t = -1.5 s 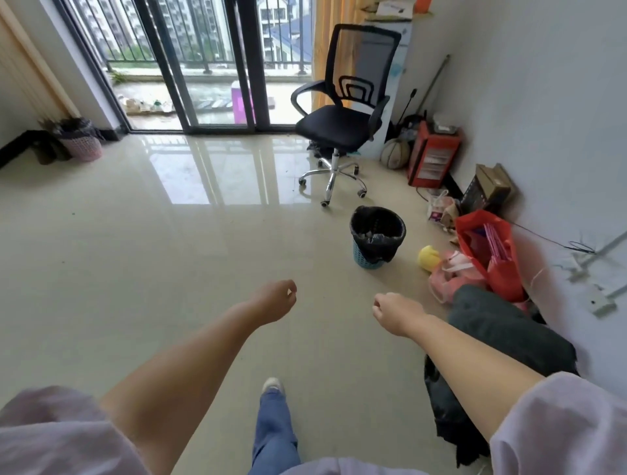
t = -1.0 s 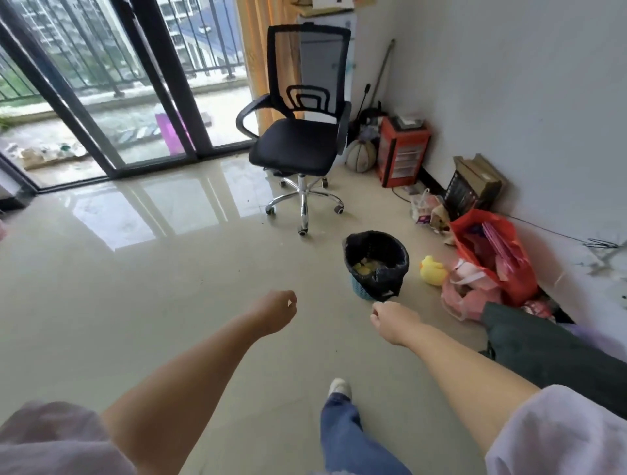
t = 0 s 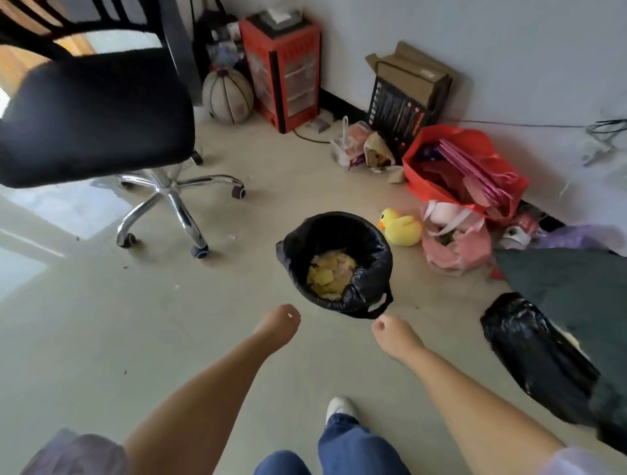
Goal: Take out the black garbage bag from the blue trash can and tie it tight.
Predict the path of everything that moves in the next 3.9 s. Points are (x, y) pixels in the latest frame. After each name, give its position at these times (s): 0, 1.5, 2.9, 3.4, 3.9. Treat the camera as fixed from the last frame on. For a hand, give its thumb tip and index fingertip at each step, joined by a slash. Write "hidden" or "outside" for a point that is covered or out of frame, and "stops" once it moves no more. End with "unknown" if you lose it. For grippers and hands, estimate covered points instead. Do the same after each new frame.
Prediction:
black garbage bag: (337, 263) (334, 268) (338, 269) (329, 277) (321, 287)
left hand: (294, 317)/(300, 323) (300, 293)/(309, 299) (284, 276)/(287, 278) (309, 272)/(313, 269) (293, 272)/(304, 269)
right hand: (380, 323)/(384, 336) (364, 307)/(361, 312) (392, 287)/(387, 287) (340, 273)/(339, 261) (341, 285)/(332, 284)

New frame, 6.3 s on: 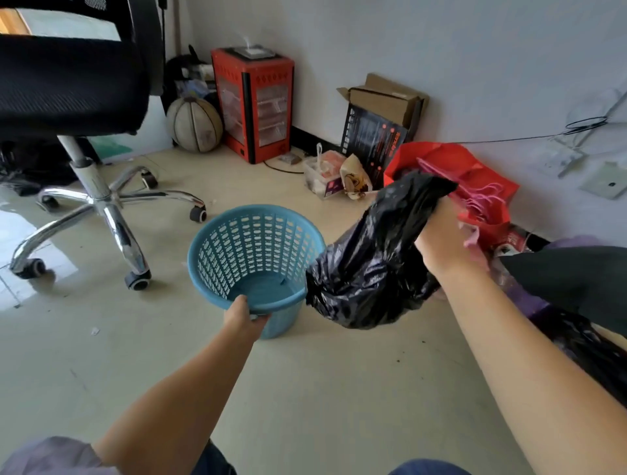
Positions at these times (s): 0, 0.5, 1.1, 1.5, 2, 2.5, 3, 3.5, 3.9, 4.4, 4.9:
black garbage bag: (374, 262) (340, 351) (349, 339) (356, 336) (350, 333) (319, 371) (327, 369) (326, 374) (323, 369) (318, 382) (317, 381)
left hand: (252, 298)/(248, 299) (250, 290)/(250, 301) (290, 280)/(292, 281) (286, 256)/(291, 249) (336, 237)/(356, 225) (366, 269)/(378, 265) (333, 305)/(343, 303) (339, 298)/(350, 293) (306, 304)/(299, 316) (229, 366)/(225, 373) (233, 356)/(243, 360)
right hand: (401, 198)/(413, 196) (354, 313)/(351, 320) (365, 315)/(382, 299) (427, 286)/(426, 290) (437, 242)/(426, 235) (338, 289)/(365, 306) (357, 280)/(348, 306) (357, 311)/(335, 284) (379, 281)/(370, 282) (428, 347)/(422, 349) (431, 324)/(428, 328)

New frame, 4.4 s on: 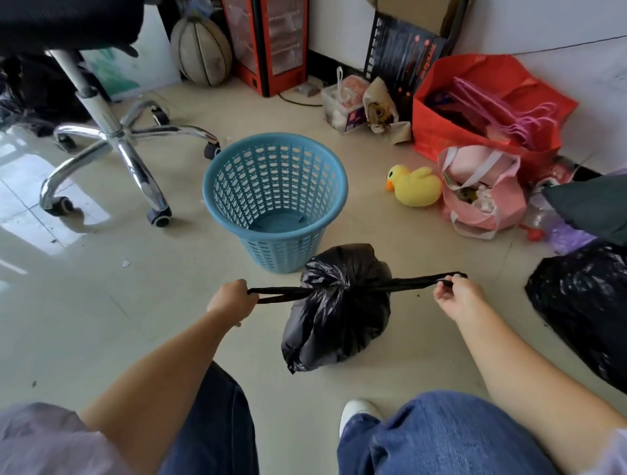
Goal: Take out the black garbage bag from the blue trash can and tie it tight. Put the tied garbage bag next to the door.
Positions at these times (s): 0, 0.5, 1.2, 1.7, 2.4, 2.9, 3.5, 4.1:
black garbage bag: (337, 309) (337, 307) (333, 317) (339, 315) (373, 265) hidden hidden hidden
left hand: (250, 293)/(247, 300) (254, 283)/(263, 287) (336, 280)/(340, 258) (354, 268)/(347, 273) (379, 226)/(365, 229) unknown
right hand: (452, 279)/(446, 280) (458, 255)/(454, 259) (335, 282)/(349, 284) (366, 270)/(374, 276) (402, 231)/(404, 235) unknown

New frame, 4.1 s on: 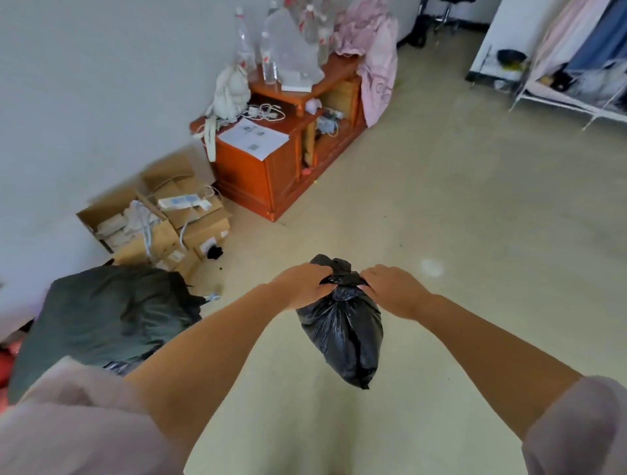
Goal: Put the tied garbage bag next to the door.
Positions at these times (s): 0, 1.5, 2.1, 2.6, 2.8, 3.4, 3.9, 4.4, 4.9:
black garbage bag: (343, 325) (460, 80) (478, 44) (487, 22) (482, 13) outside outside outside outside
left hand: (333, 283)/(326, 284) (461, 70)/(454, 73) (479, 37)/(473, 42) (482, 17)/(478, 23) (480, 9)/(475, 14) outside outside outside outside
right hand: (360, 279)/(363, 278) (475, 71)/(479, 78) (490, 36)/(492, 43) (491, 17)/(493, 23) (488, 9)/(489, 14) outside outside outside outside

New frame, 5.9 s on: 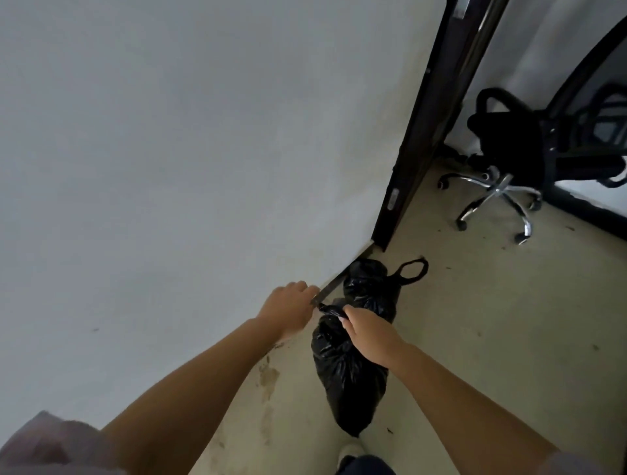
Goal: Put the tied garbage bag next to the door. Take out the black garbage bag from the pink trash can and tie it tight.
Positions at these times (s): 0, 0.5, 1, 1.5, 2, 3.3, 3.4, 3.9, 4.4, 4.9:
black garbage bag: (348, 370) (319, 355) (315, 356) (323, 343) (323, 343) hidden hidden hidden hidden hidden
left hand: (313, 302)/(316, 288) (261, 280)/(267, 267) (263, 279)/(271, 263) (281, 285)/(289, 266) (223, 281)/(232, 264) unknown
right hand: (341, 313)/(345, 319) (328, 318)/(332, 320) (323, 327)/(331, 316) (347, 286)/(355, 282) (344, 255)/(349, 252) unknown

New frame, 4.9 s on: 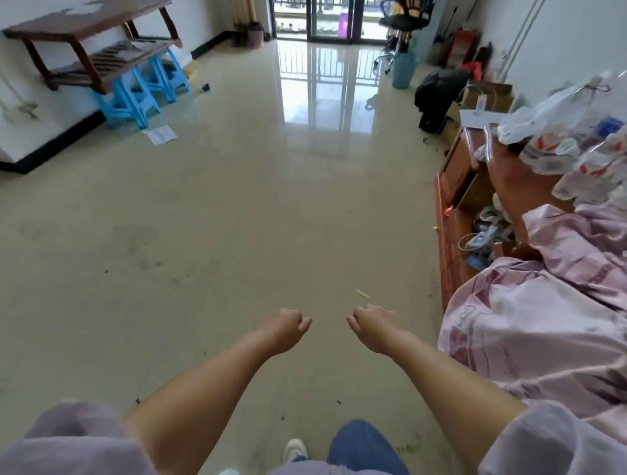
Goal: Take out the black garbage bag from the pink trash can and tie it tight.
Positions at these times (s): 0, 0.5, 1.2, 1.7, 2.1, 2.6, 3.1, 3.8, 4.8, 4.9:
left hand: (309, 319)/(294, 331) (333, 174)/(324, 184) (314, 80)/(308, 89) (323, 48)/(320, 55) (312, 35)/(309, 42) (301, 17)/(298, 22) (290, 5)/(288, 10) outside outside outside
right hand: (349, 314)/(359, 322) (360, 176)/(368, 186) (336, 82)/(342, 90) (339, 48)/(342, 55) (324, 36)/(326, 41) (313, 17)/(315, 22) (302, 6)/(304, 10) outside outside outside

